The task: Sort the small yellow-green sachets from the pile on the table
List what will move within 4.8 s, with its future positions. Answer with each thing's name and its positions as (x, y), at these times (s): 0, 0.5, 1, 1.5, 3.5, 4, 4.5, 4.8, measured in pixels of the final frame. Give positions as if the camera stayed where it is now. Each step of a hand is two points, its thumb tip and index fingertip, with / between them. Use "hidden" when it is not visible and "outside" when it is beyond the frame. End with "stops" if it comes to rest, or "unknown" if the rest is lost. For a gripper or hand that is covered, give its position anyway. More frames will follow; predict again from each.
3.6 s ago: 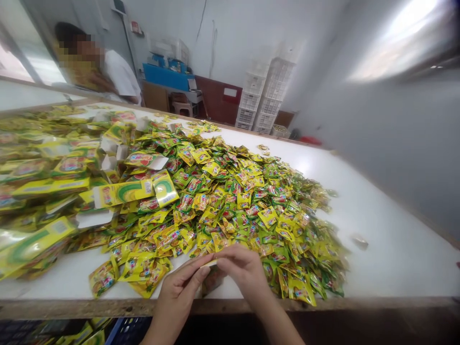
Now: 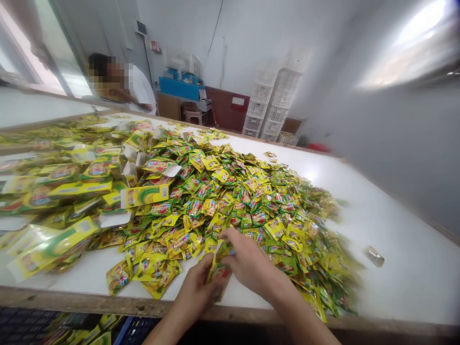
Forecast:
yellow-green carton: (145, 196) (145, 196) (145, 196) (145, 196) (145, 196) (139, 195) (179, 240) (208, 274)
bunch of yellow-green sachets: hidden hidden hidden hidden (212, 212) (192, 221) (213, 242) (244, 244)
left hand: (228, 276)/(228, 266) (224, 276)/(226, 253) (224, 277)/(227, 255) (225, 281)/(229, 259) unknown
right hand: (228, 257)/(222, 246) (216, 275)/(213, 269) (219, 278)/(216, 272) (223, 277)/(220, 271) (208, 212)/(213, 208) (190, 218)/(195, 206) (214, 240)/(223, 233) (245, 242)/(254, 240)

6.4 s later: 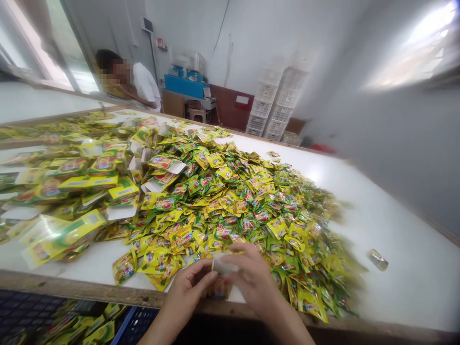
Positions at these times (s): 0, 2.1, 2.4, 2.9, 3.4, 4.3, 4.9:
yellow-green carton: (65, 239) (66, 239) (80, 225) (197, 255) (199, 243) (218, 259) (224, 264)
bunch of yellow-green sachets: hidden (185, 239) (174, 250) (217, 241) (208, 274) (233, 245) (235, 250)
left hand: (218, 271)/(224, 262) (65, 255)/(43, 233) (97, 233)/(84, 213) (185, 252)/(200, 237) (197, 245)/(189, 241) (224, 256)/(219, 260) (226, 264)/(227, 262)
right hand: (228, 274)/(223, 263) (177, 241)/(189, 234) (175, 245)/(184, 246) (216, 240)/(218, 235) (202, 272)/(198, 261) (236, 247)/(228, 246) (240, 249)/(238, 251)

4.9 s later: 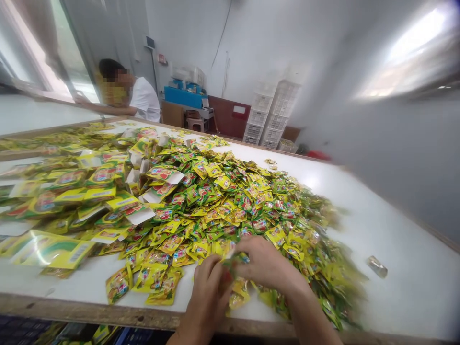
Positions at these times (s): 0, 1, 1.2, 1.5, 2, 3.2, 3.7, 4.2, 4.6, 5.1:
yellow-green carton: (224, 278) (200, 295) (194, 290) (202, 296) (207, 287) (202, 291) hidden hidden hidden hidden
bunch of yellow-green sachets: (234, 263) (202, 276) hidden hidden hidden hidden hidden hidden hidden hidden
bunch of yellow-green sachets: hidden hidden hidden hidden hidden hidden (245, 233) (218, 275) (223, 286) (244, 260)
left hand: (225, 278)/(226, 275) (210, 295)/(209, 279) (208, 293)/(209, 281) (197, 280)/(207, 269) (201, 278)/(210, 265) (198, 289)/(204, 277) unknown
right hand: (240, 261)/(238, 264) (207, 274)/(201, 278) (206, 282)/(201, 293) (209, 283)/(208, 279) (215, 284)/(214, 272) (209, 288)/(207, 282) (248, 239)/(245, 233) (222, 280)/(221, 258) (228, 283)/(229, 263) (239, 260)/(237, 261)

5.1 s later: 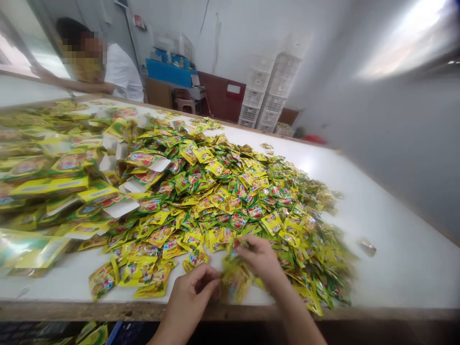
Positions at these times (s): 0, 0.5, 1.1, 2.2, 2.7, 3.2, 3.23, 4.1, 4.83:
yellow-green carton: (98, 191) (98, 191) (70, 200) (204, 276) (204, 282) (203, 280) (203, 279) (202, 273) (202, 271)
bunch of yellow-green sachets: (236, 251) (222, 233) (230, 247) (215, 251) (207, 261) (202, 259) (202, 259) hidden hidden
left hand: (221, 279)/(219, 284) (147, 257)/(152, 254) (98, 204)/(100, 196) (211, 262)/(213, 260) (208, 273)/(214, 260) (203, 268)/(206, 255) (203, 269)/(206, 255) (197, 257)/(198, 256) (198, 259)/(201, 257)
right hand: (231, 252)/(229, 252) (225, 239)/(221, 232) (237, 255)/(228, 254) (228, 256)/(214, 243) (209, 259)/(207, 259) (206, 267)/(201, 254) (207, 267)/(201, 253) (204, 253)/(202, 253) (200, 253)/(203, 256)

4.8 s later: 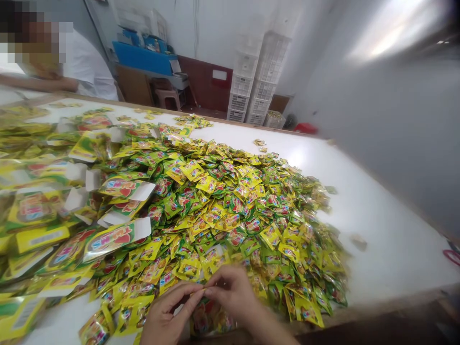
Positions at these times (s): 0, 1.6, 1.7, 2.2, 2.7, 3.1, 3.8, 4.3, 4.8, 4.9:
yellow-green carton: (115, 239) (115, 239) (118, 242) (161, 274) (191, 284) (194, 285) (193, 285) (201, 288) (206, 290) (206, 291)
bunch of yellow-green sachets: hidden hidden hidden hidden hidden (241, 267) (227, 269) (227, 255) (212, 269) (209, 274)
left hand: (201, 298)/(203, 293) (86, 275)/(90, 260) (101, 264)/(101, 244) (172, 283)/(159, 257) (200, 291)/(187, 269) (201, 291)/(188, 268) (201, 292)/(189, 268) (202, 297)/(192, 268) (208, 297)/(199, 268) (212, 299)/(202, 273)
right hand: (202, 296)/(206, 293) (250, 256)/(243, 255) (250, 263)/(241, 252) (262, 268)/(242, 257) (263, 249)/(247, 246) (256, 272)/(237, 265) (231, 259)/(226, 265) (224, 264)/(224, 252) (215, 277)/(217, 281) (216, 282)/(213, 286)

